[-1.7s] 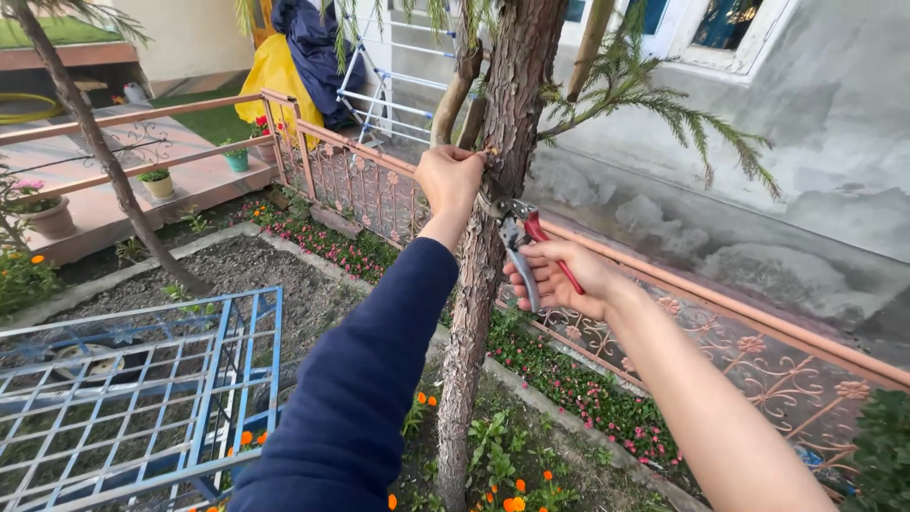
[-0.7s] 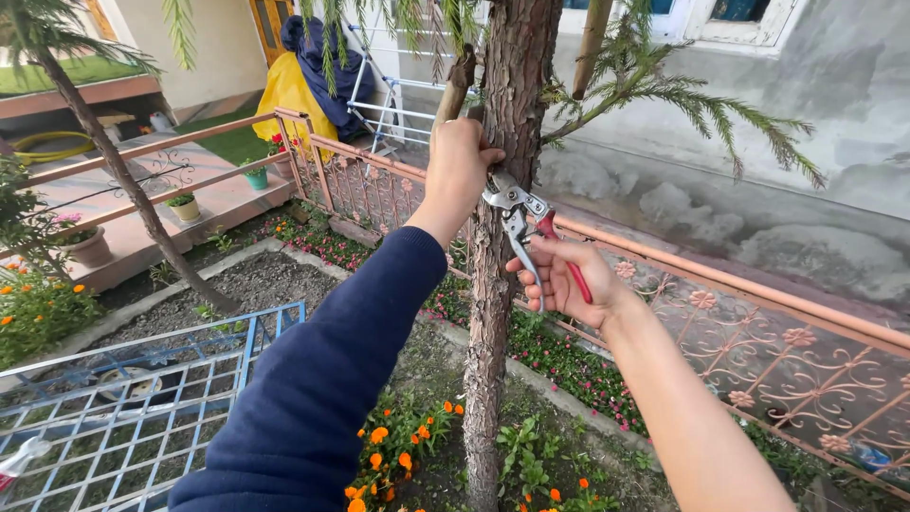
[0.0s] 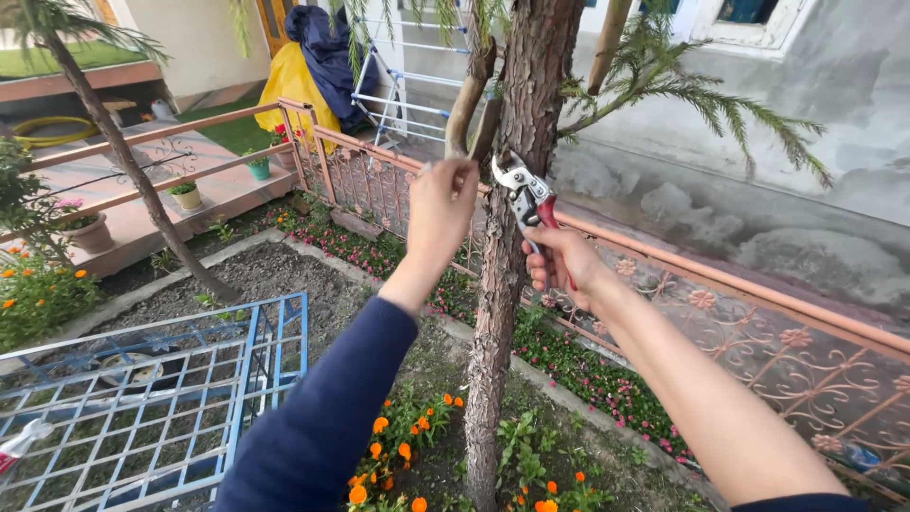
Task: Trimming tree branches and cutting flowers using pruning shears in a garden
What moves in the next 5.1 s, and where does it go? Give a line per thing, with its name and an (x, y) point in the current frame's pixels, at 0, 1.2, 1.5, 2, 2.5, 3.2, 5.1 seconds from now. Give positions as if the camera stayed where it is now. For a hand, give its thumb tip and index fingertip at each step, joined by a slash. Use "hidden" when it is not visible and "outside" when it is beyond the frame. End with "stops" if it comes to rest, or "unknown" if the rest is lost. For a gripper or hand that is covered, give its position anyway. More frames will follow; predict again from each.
red and gray pruning shears: (528, 196) (527, 196) (524, 191) (502, 194) (536, 441) outside outside
left hand: (474, 173)/(475, 170) (280, 454)/(287, 444) unknown
right hand: (526, 230)/(525, 250) (548, 211)/(503, 247) (546, 216)/(493, 237) (518, 222)/(458, 224) (532, 461)/(538, 472) outside outside

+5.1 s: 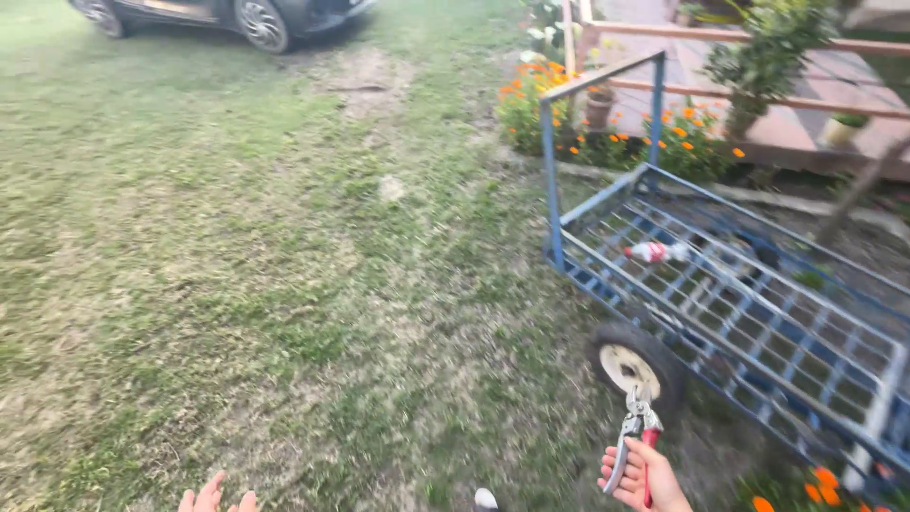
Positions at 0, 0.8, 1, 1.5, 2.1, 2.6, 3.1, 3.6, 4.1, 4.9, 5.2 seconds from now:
red and gray pruning shears: (638, 424) (529, 243) (527, 238) (494, 195) (503, 118) (520, 98) (538, 74) (533, 52) (534, 51) (548, 62) (542, 53)
left hand: (252, 481)/(222, 472) (243, 261)/(232, 243) (279, 203)/(280, 190) (322, 187)/(317, 179) (353, 101)/(344, 94) (398, 59)/(395, 53) (413, 37)/(411, 30) (434, 24)/(436, 22) (495, 25)/(497, 27) (498, 61)/(497, 66) (491, 58)/(491, 62)
right hand: (626, 436)/(604, 450) (528, 239)/(519, 266) (531, 237)/(509, 254) (483, 194)/(478, 205) (492, 118)/(487, 133) (504, 98)/(508, 113) (523, 76)/(527, 88) (518, 52)/(523, 65) (521, 51)/(524, 61) (537, 60)/(537, 71) (531, 51)/(534, 62)

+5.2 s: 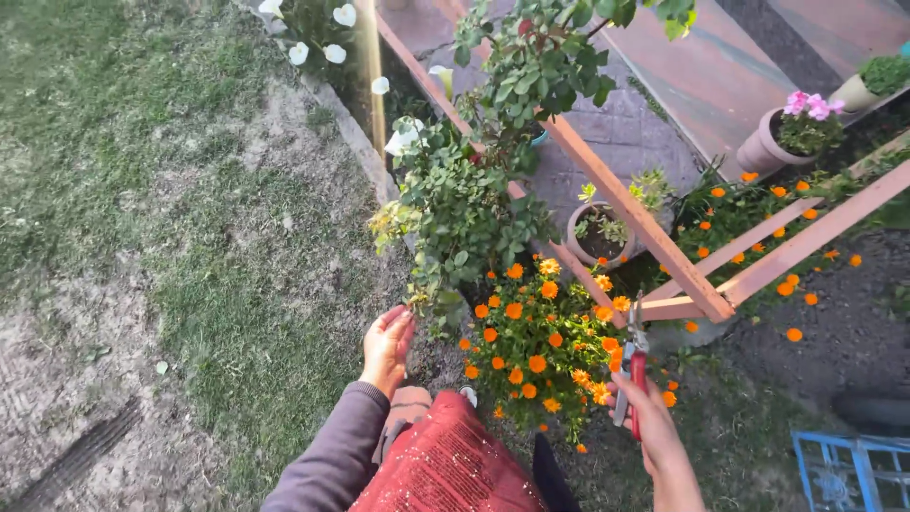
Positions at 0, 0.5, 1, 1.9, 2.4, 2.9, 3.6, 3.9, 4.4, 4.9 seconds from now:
red and gray pruning shears: (634, 351) (659, 349) (613, 329) (643, 331) (666, 356) (602, 374) (601, 363) (599, 363) (604, 377) (612, 372)
small orange flower head: hidden hidden hidden hidden hidden hidden hidden (575, 337) (575, 344) (578, 360)
left hand: (407, 315)/(401, 307) (395, 280)/(391, 283) (417, 235)/(415, 236) (390, 263)/(378, 240) (437, 257)/(432, 221) (552, 397)/(574, 390) (578, 339)/(582, 331) (578, 343)/(577, 336) (579, 348)/(579, 342) (582, 364)/(583, 358)
right hand: (618, 376)/(616, 371) (640, 376)/(635, 372) (600, 365)/(632, 339) (632, 365)/(678, 347) (636, 375)/(677, 382) (599, 405)/(630, 374) (605, 389)/(622, 367) (600, 390)/(617, 367) (599, 402)/(623, 391) (607, 395)/(631, 386)

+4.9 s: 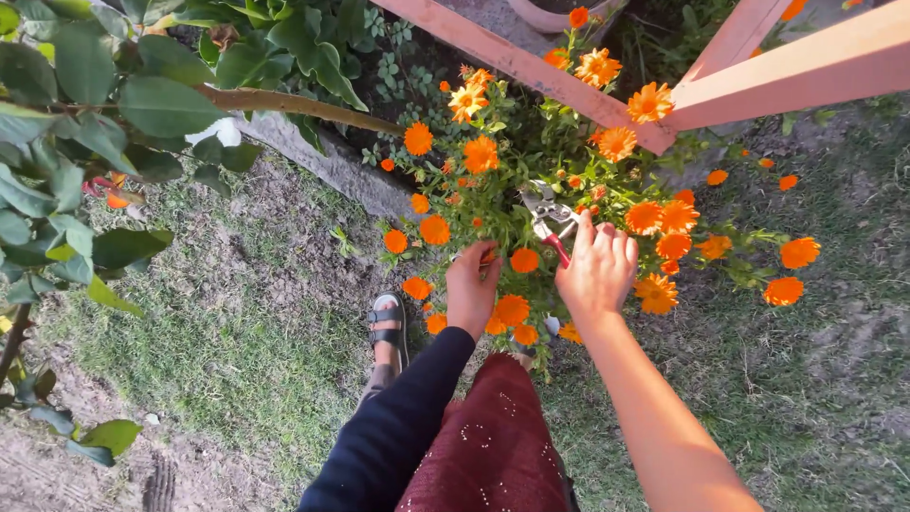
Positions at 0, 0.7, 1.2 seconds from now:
red and gray pruning shears: (550, 219) (551, 213) (557, 241)
small orange flower head: (488, 257) (473, 263) (471, 271)
left hand: (497, 260)/(493, 245) (485, 264)/(481, 252) (481, 273)/(476, 257)
right hand: (569, 255)/(589, 214) (564, 252)/(594, 235) (565, 286)/(605, 258)

